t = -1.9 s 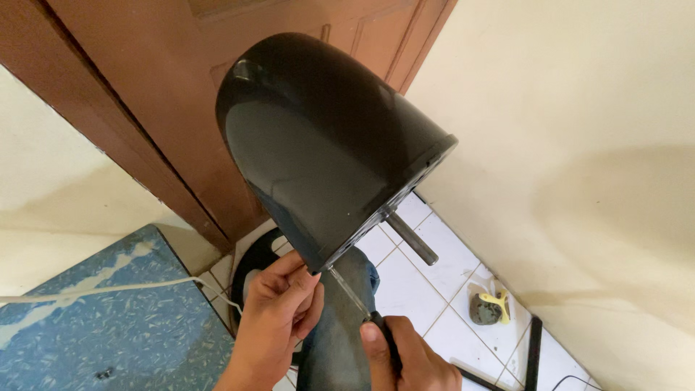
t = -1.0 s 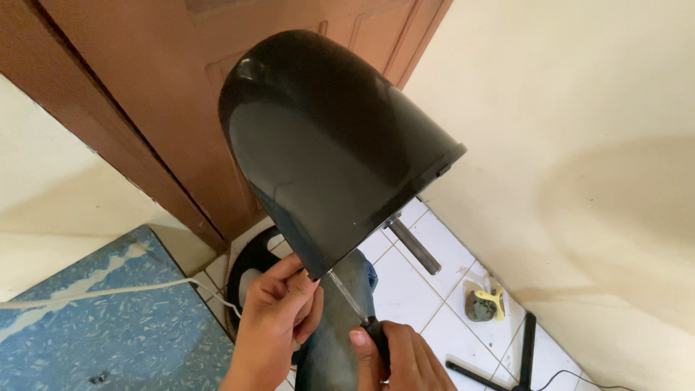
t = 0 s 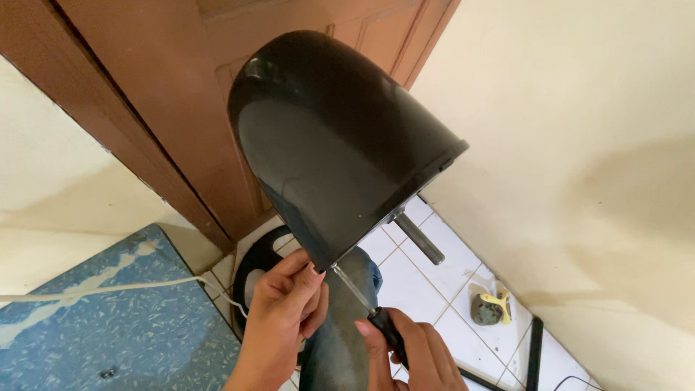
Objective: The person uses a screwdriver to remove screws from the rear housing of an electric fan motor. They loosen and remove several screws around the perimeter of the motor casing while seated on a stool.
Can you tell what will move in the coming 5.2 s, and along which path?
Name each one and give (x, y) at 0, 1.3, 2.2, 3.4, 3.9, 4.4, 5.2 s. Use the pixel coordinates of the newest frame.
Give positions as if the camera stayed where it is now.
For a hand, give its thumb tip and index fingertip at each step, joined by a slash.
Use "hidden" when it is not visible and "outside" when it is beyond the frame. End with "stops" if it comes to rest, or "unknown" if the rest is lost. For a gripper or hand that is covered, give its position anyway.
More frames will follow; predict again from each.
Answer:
right hand: (361, 319)/(392, 312) (357, 320)/(379, 309) (365, 314)/(382, 318) (371, 319)/(393, 306) (373, 314)/(386, 322) (376, 310)/(379, 329) (374, 318)/(395, 307)

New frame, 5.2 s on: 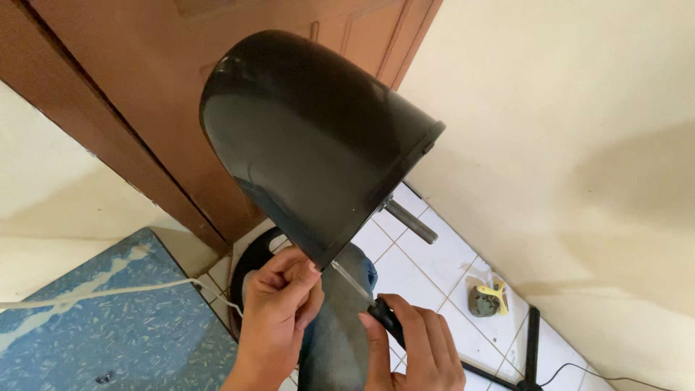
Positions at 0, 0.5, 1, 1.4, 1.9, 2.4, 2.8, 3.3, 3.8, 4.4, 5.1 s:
right hand: (365, 310)/(386, 299) (368, 310)/(388, 299) (372, 307)/(378, 306) (370, 305)/(374, 310) (366, 317)/(385, 303) (366, 312)/(386, 305) (366, 313)/(382, 306) (369, 305)/(375, 309) (364, 321)/(382, 303) (366, 318)/(385, 300) (368, 310)/(374, 310)

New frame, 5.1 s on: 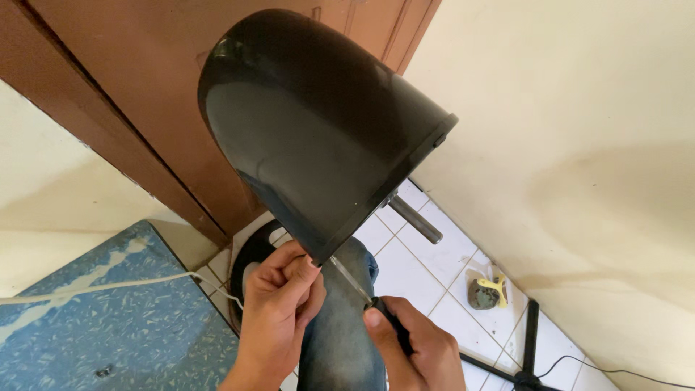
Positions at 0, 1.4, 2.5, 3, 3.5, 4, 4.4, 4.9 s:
right hand: (371, 307)/(377, 307) (374, 317)/(393, 302) (367, 316)/(383, 300) (381, 314)/(400, 301) (378, 313)/(391, 300) (377, 310)/(381, 308) (370, 323)/(389, 298) (376, 316)/(400, 294)

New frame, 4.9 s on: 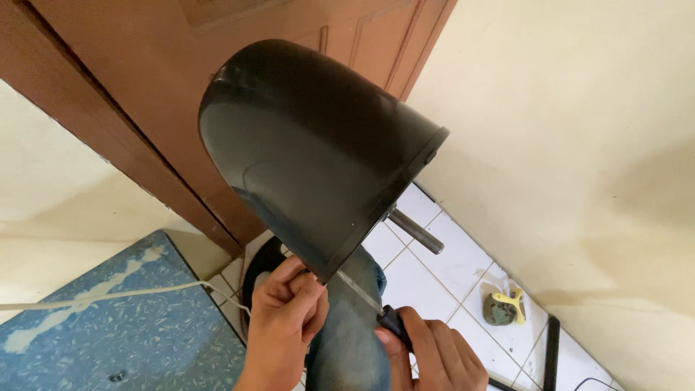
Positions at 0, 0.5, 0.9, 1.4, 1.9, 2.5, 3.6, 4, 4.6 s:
right hand: (381, 332)/(406, 310) (383, 326)/(400, 314) (383, 318)/(392, 313) (391, 312)/(386, 327) (377, 320)/(390, 301) (378, 317)/(393, 302) (373, 327)/(392, 307) (382, 314)/(404, 302) (378, 314)/(393, 306)

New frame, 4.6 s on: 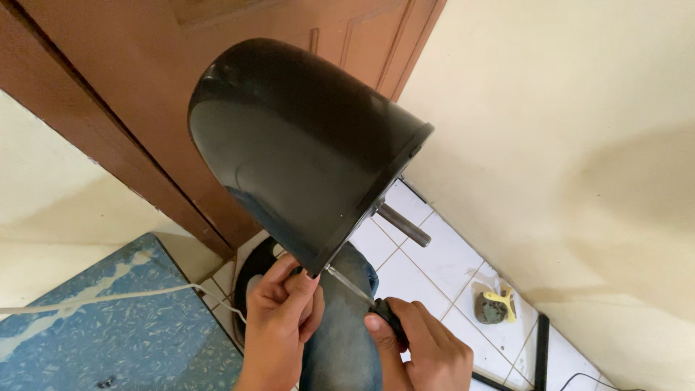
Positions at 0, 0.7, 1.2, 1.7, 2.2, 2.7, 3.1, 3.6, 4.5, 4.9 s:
left hand: (313, 268)/(325, 249) (311, 270)/(324, 253) (312, 267)/(324, 266) (313, 268)/(324, 264) (313, 266)/(323, 264) stops
right hand: (370, 312)/(384, 304) (374, 314)/(380, 319) (370, 317)/(393, 302) (368, 312)/(384, 306) (372, 306)/(377, 306) (368, 324)/(386, 306) (370, 318)/(393, 300) (368, 318)/(385, 305) (372, 310)/(371, 327) (372, 311)/(370, 319)

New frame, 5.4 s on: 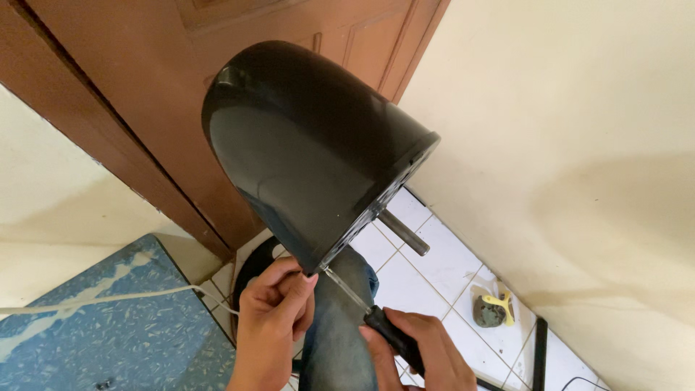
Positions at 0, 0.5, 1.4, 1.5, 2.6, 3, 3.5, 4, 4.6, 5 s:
black-handled screwdriver: (372, 315) (371, 316) (368, 315) (367, 315) (362, 321) (358, 326) (348, 327) (342, 321) (327, 337) (320, 357)
black fan motor housing: (312, 150) (310, 149) (313, 149) (313, 149) (310, 152) (314, 147) (325, 144) (323, 142) (332, 141) (332, 141)
left hand: (310, 271)/(320, 267) (309, 272)/(319, 269) (311, 271)/(321, 264) (312, 271)/(322, 265) (314, 274)/(319, 268) (293, 267)/(303, 261) (278, 254)/(292, 257) (256, 234)/(274, 236) (294, 302)/(306, 297) (299, 327)/(307, 320)
right hand: (368, 328)/(390, 316) (370, 325)/(386, 313) (376, 315)/(371, 322) (377, 316)/(373, 326) (373, 323)/(360, 338) (367, 329)/(358, 334) (355, 324)/(350, 332) (348, 323)/(343, 326) (331, 352)/(329, 340) (326, 370)/(315, 358)

